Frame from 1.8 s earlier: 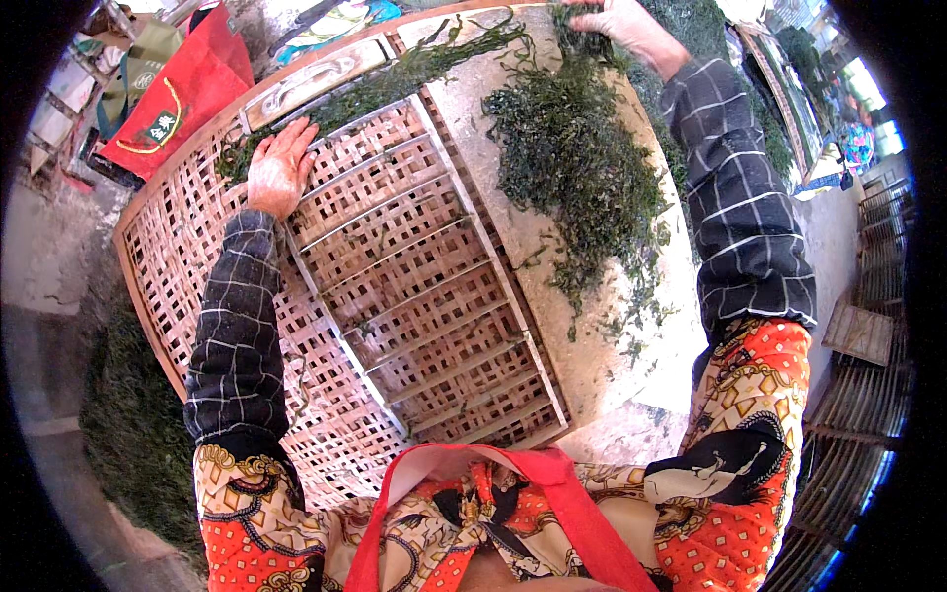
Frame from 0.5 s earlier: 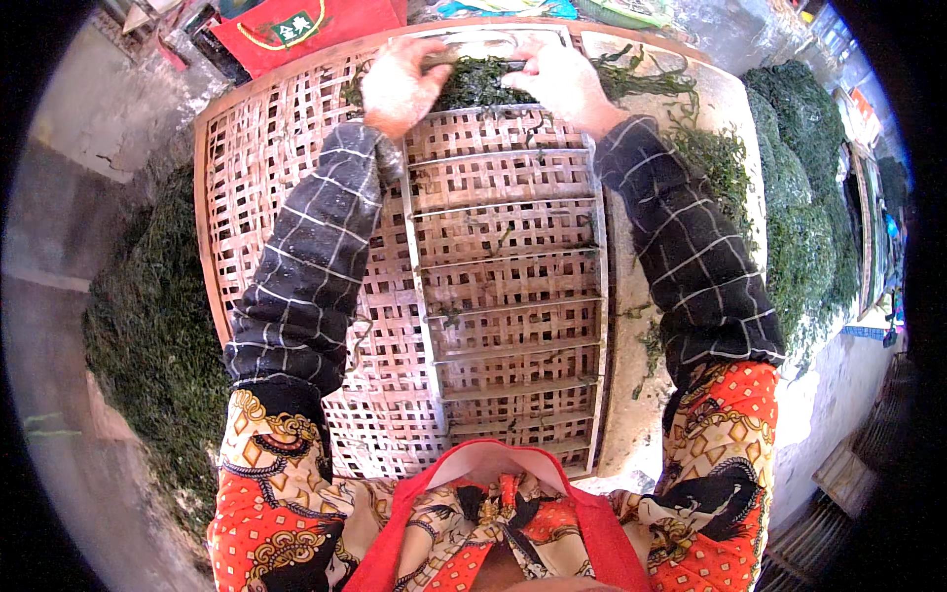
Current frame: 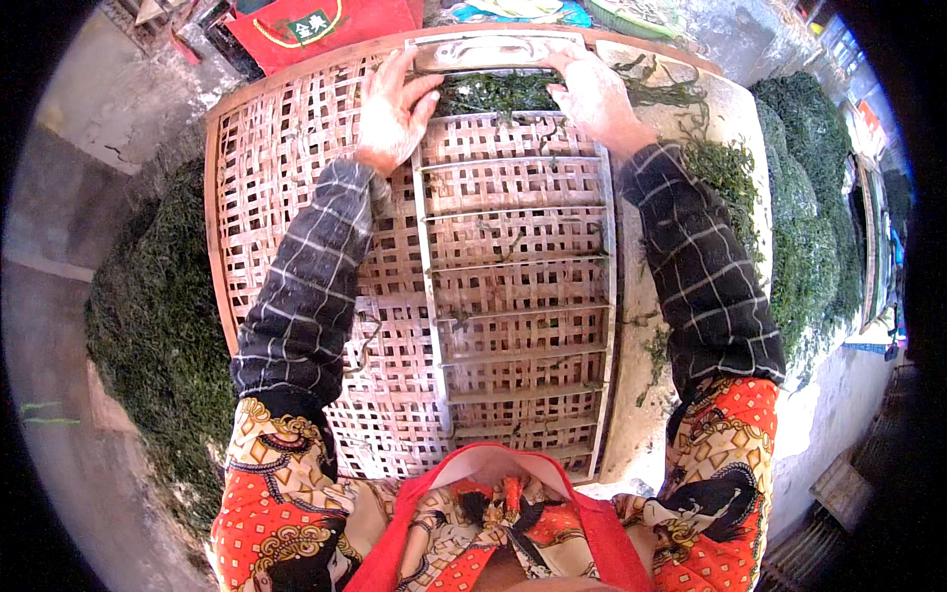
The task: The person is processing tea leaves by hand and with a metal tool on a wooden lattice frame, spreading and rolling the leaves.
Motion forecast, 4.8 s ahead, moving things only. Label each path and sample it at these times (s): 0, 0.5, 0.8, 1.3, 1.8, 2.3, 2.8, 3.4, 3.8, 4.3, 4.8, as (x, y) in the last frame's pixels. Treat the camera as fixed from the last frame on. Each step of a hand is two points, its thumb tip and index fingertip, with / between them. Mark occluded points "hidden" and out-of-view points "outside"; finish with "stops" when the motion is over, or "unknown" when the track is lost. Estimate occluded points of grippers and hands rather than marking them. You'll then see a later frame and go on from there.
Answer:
bunch of long green leaf strands: (496, 95) (501, 93) (508, 92) (524, 87) (516, 91) (502, 92) (499, 93) (532, 91) (482, 93) (473, 92) (502, 91)
left hand: (435, 99)/(436, 84) (399, 120)/(396, 67) (414, 87)/(418, 66) (416, 82)/(414, 68) (478, 97)/(480, 84) (587, 146)/(573, 96) (580, 149)/(558, 131) (509, 110)/(518, 108) (418, 92)/(420, 69) (436, 109)/(417, 61) (496, 126)/(498, 95)
right hand: (544, 82)/(539, 64) (425, 130)/(430, 94) (426, 139)/(435, 112) (439, 121)/(446, 108) (556, 87)/(553, 87) (596, 88)/(586, 66) (535, 75)/(538, 68) (551, 115)/(544, 87) (507, 109)/(476, 74) (482, 98)/(486, 90) (525, 82)/(538, 75)

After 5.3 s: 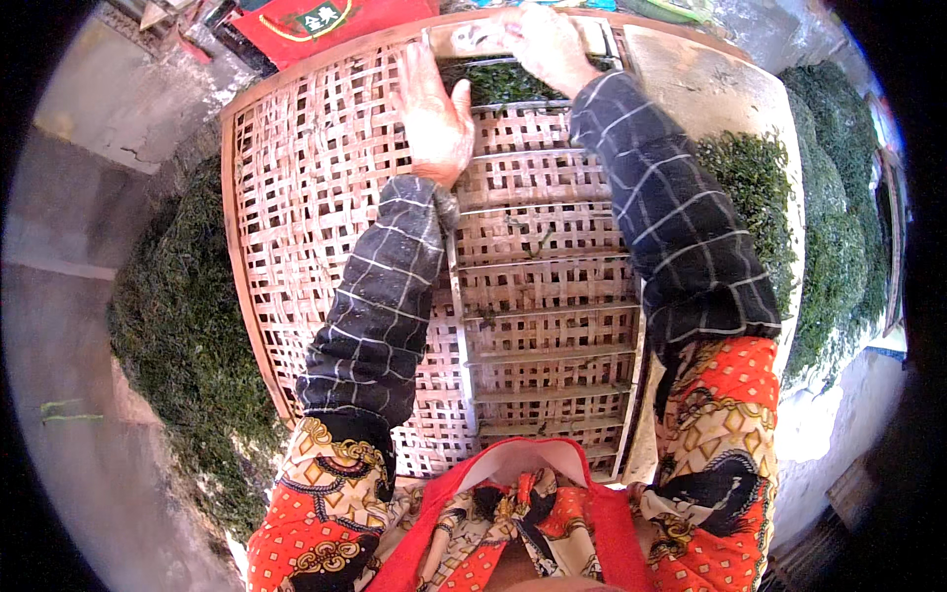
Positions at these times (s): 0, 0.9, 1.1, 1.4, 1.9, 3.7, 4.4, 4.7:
wooden press block with metal handle: (511, 36) (504, 79) (494, 75) (515, 76) stops
bunch of long green leaf strands: hidden hidden hidden hidden (230, 317) (161, 358) (154, 337) (142, 338)
left hand: (448, 86)/(410, 53) (486, 125)/(456, 87) (288, 282)/(272, 266) (267, 328)/(252, 299) (223, 326)/(215, 304) (150, 358)/(135, 311) (160, 334)/(156, 321) (200, 344)/(206, 346)
right hand: (488, 30)/(488, 19) (516, 64)/(514, 54) (511, 61)/(512, 42) (357, 225)/(351, 194) (365, 242)/(349, 219) (163, 352)/(175, 361) (99, 299)/(105, 314) (43, 282)/(48, 299)

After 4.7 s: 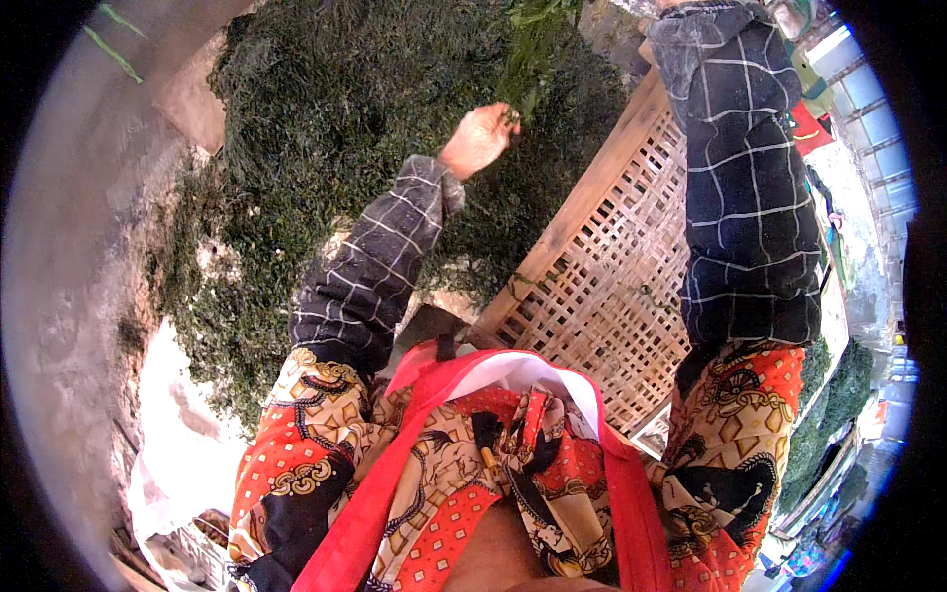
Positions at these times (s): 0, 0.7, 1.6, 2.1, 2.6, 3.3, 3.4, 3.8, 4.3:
bunch of long green leaf strands: (536, 52) (556, 68) (828, 218) (790, 306) (792, 238) (769, 237) (781, 259) (783, 261) (787, 270)
left hand: (513, 123)/(517, 132) (532, 101)/(542, 89) (462, 150)/(450, 137) (791, 269)/(792, 285) (787, 186)/(785, 190) (763, 199)/(760, 186) (774, 265)/(785, 252) (761, 261)/(775, 253) (763, 260)/(777, 255)
right hand: outside outside (870, 182)/(866, 176) (818, 283)/(810, 284) (810, 261)/(800, 253) (779, 255)/(777, 267) (781, 257)/(778, 269) (805, 294)/(805, 296) (815, 358)/(815, 359)

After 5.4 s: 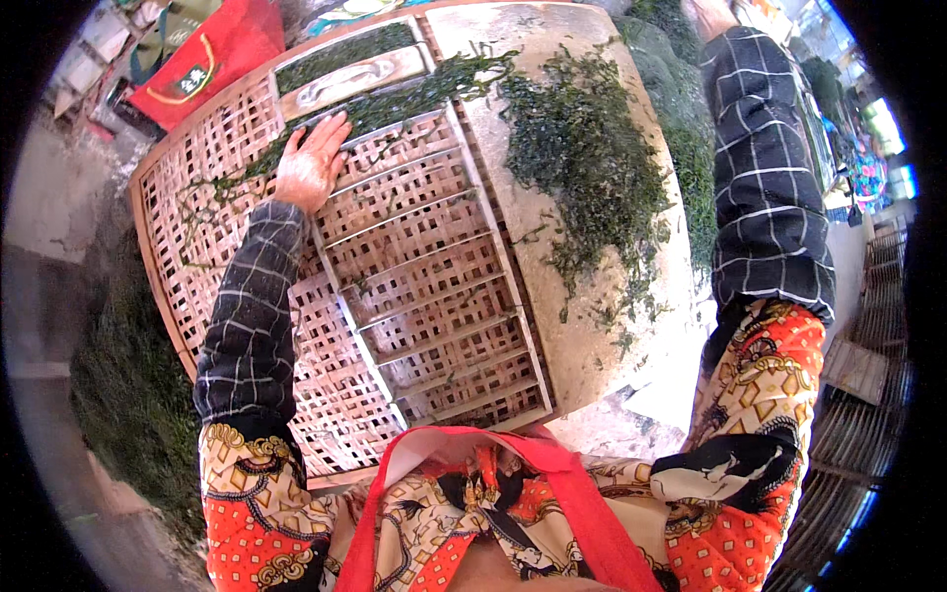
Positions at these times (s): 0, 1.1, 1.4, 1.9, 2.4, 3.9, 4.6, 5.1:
bunch of long green leaf strands: (388, 107) (352, 120) (348, 122) (363, 116) (370, 113) (379, 104) (340, 128) (343, 124)
left hand: (337, 157)/(348, 125) (314, 139)/(310, 132) (302, 156)/(301, 137) (282, 175)/(272, 127) (294, 117)/(297, 113) (347, 116)/(335, 89) (437, 139)/(432, 104) (441, 132)/(435, 112)
right hand: outside (394, 97)/(394, 90) (399, 98)/(391, 76) (323, 163)/(312, 144) (310, 183)/(301, 148) (412, 108)/(408, 100) (395, 88)/(398, 87) (395, 101)/(399, 89)

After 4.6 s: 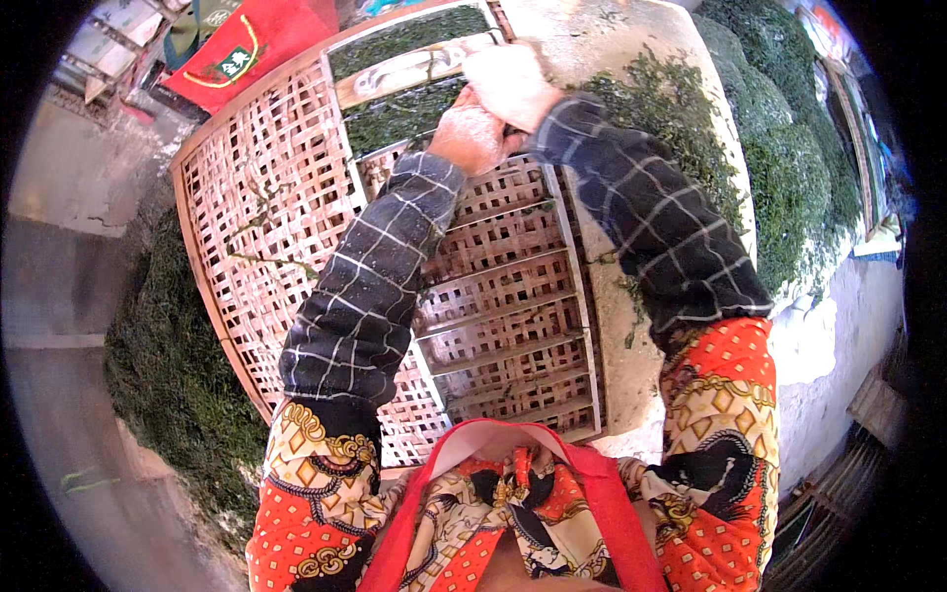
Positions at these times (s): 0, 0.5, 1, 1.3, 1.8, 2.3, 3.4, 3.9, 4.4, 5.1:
wooden press block with metal handle: (414, 70) (414, 70) (414, 70) (414, 70) (394, 50) (445, 100) (427, 105) stops
bunch of long green leaf strands: (414, 115) (418, 112) (424, 111) (471, 96) (420, 68) stops
bunch of long green leaf strands: hidden hidden hidden hidden hidden hidden (215, 329) (122, 387) (104, 402) (167, 358)
left hand: (521, 137)/(517, 97) (526, 130)/(520, 107) (392, 119)/(368, 97) (383, 120)/(375, 99) (359, 116)/(323, 102) (422, 108)/(392, 83) (215, 339)/(205, 320) (55, 352)/(47, 339) unknown
right hand: (477, 76)/(480, 75) (478, 92)/(481, 78) (443, 109)/(449, 82) (411, 137)/(406, 111) (389, 53)/(393, 44) (437, 100)/(430, 88) (324, 250)/(312, 228) (331, 241)/(318, 218) (159, 253)/(167, 224) (177, 382)/(185, 388)

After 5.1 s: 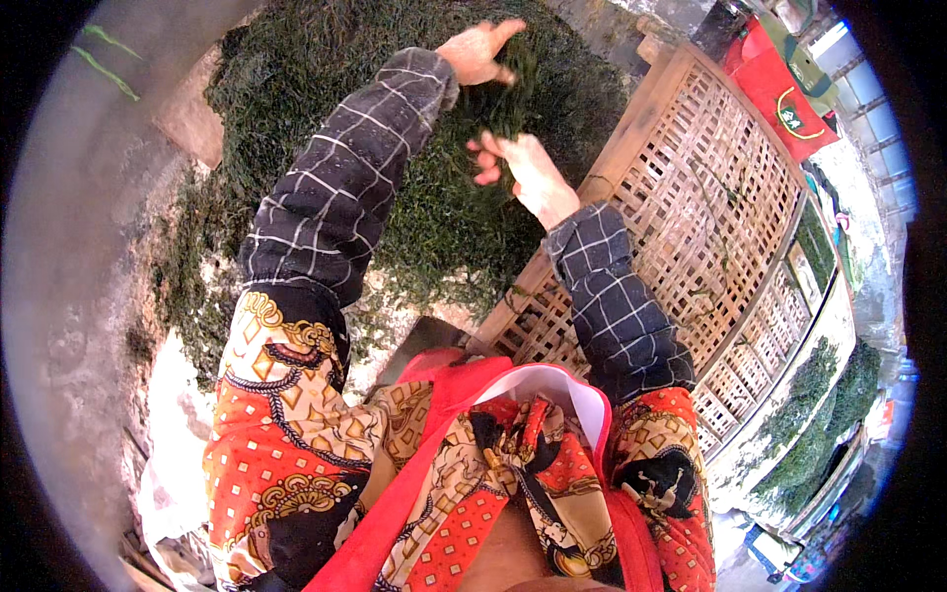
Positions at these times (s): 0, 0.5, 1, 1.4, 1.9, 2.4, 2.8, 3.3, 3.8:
bunch of long green leaf strands: (506, 96) (547, 91) (570, 65) (612, 8) (675, 87) (713, 250) (786, 288) (760, 258) (777, 289)
left hand: (501, 69)/(523, 27) (547, 85)/(514, 65) (550, 150)/(540, 143) (487, 191)/(500, 175) (636, 197)/(630, 189) (713, 191)/(702, 184) (794, 245)/(794, 261) (741, 204)/(729, 207) (753, 292)/(771, 282)
right hand: (491, 127)/(480, 140) (548, 26)/(534, 43) outside outside outside (745, 234)/(731, 234) (800, 286)/(788, 282) (779, 287)/(774, 288) (793, 310)/(791, 316)

